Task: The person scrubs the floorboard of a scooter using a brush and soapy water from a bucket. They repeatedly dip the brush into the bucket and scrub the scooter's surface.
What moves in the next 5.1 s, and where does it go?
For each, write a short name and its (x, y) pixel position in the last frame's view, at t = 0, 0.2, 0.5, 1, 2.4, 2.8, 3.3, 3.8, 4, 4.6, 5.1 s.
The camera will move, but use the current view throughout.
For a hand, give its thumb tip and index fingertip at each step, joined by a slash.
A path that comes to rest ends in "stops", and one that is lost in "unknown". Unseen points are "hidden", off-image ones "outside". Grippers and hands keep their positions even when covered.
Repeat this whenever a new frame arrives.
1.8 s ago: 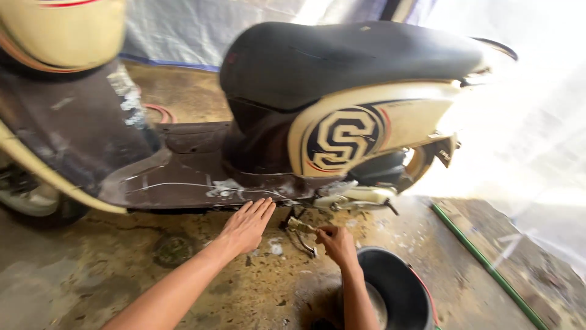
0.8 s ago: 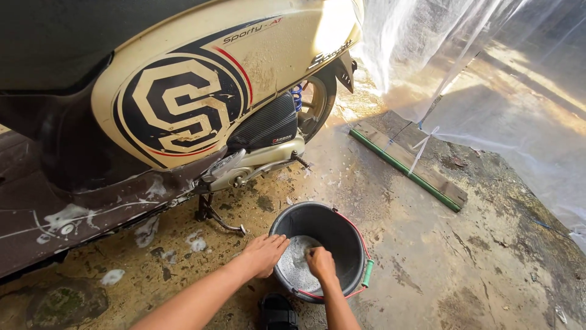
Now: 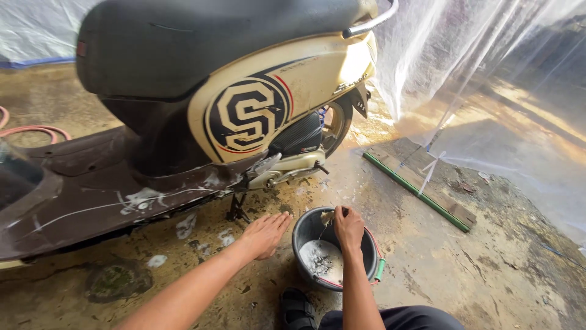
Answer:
small scrubbing brush: (332, 215) (325, 200) (256, 218) (164, 234) (186, 223) (163, 210) (147, 209) (162, 234) (176, 234) (191, 243) (186, 250)
left hand: (270, 248)/(287, 218) (252, 246)/(270, 212) (193, 257)/(204, 217) (98, 272)/(106, 231) (129, 201)/(133, 181) (123, 208)/(121, 177) (114, 219)/(116, 186) (117, 242)/(112, 212) (115, 254)/(113, 221) (131, 264)/(130, 229) (117, 279)/(122, 240)
right hand: (340, 208)/(336, 213) (319, 194)/(315, 203) (245, 217)/(248, 220) (168, 235)/(163, 232) (188, 225)/(183, 225) (147, 212)/(159, 205) (139, 211)/(139, 211) (156, 238)/(154, 237) (173, 242)/(171, 236) (192, 247)/(186, 241) (176, 250)/(175, 249)

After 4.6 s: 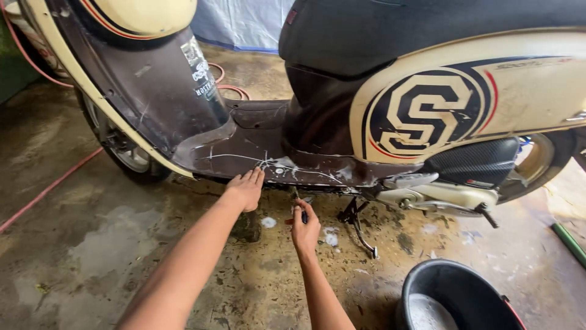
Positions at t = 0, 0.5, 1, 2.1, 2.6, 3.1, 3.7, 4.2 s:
small scrubbing brush: (299, 205) (293, 209) (282, 200) (282, 202) (283, 199) (276, 202) (281, 202) (273, 200)
left hand: (250, 198)/(260, 172) (240, 202)/(255, 176) (239, 188)/(252, 174) (216, 197)/(242, 179) (219, 199)/(243, 176) (218, 201)/(242, 176) stops
right hand: (299, 209)/(296, 202) (287, 204)/(286, 203) (280, 209)/(291, 204) (280, 212)/(286, 205) (278, 210)/(285, 200) (271, 213)/(279, 204) (276, 212)/(284, 204) (267, 212)/(274, 203)

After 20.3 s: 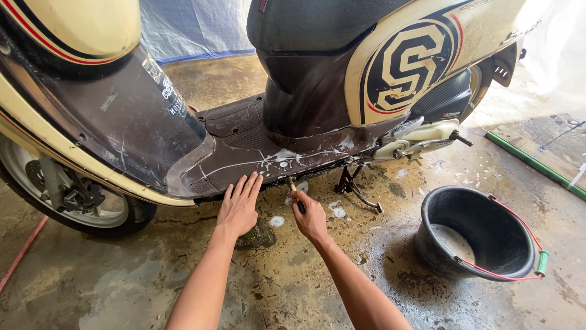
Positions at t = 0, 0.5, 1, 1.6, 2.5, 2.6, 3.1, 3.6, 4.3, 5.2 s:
small scrubbing brush: (295, 192) (295, 192) (295, 193) (289, 195) (389, 185) (418, 194) (418, 217) (393, 213) (397, 213) (360, 177)
black bucket with red handle: (477, 234) (477, 234) (477, 234) (477, 234) (477, 234) (477, 234) (457, 214) (415, 210) (417, 220) (417, 220)
left hand: (247, 211)/(259, 177) (248, 212)/(259, 178) (248, 212)/(259, 179) (248, 213)/(259, 180) (331, 207)/(349, 181) (350, 213)/(370, 188) (382, 223)/(402, 203) (368, 223)/(388, 205) (364, 220)/(383, 201) (320, 210)/(333, 181)
right hand: (295, 203)/(288, 197) (293, 204)/(287, 199) (295, 203)/(288, 198) (289, 206)/(284, 203) (385, 193)/(381, 190) (414, 198)/(410, 194) (413, 218)/(409, 218) (386, 216)/(385, 217) (398, 208)/(393, 208) (364, 182)/(356, 180)

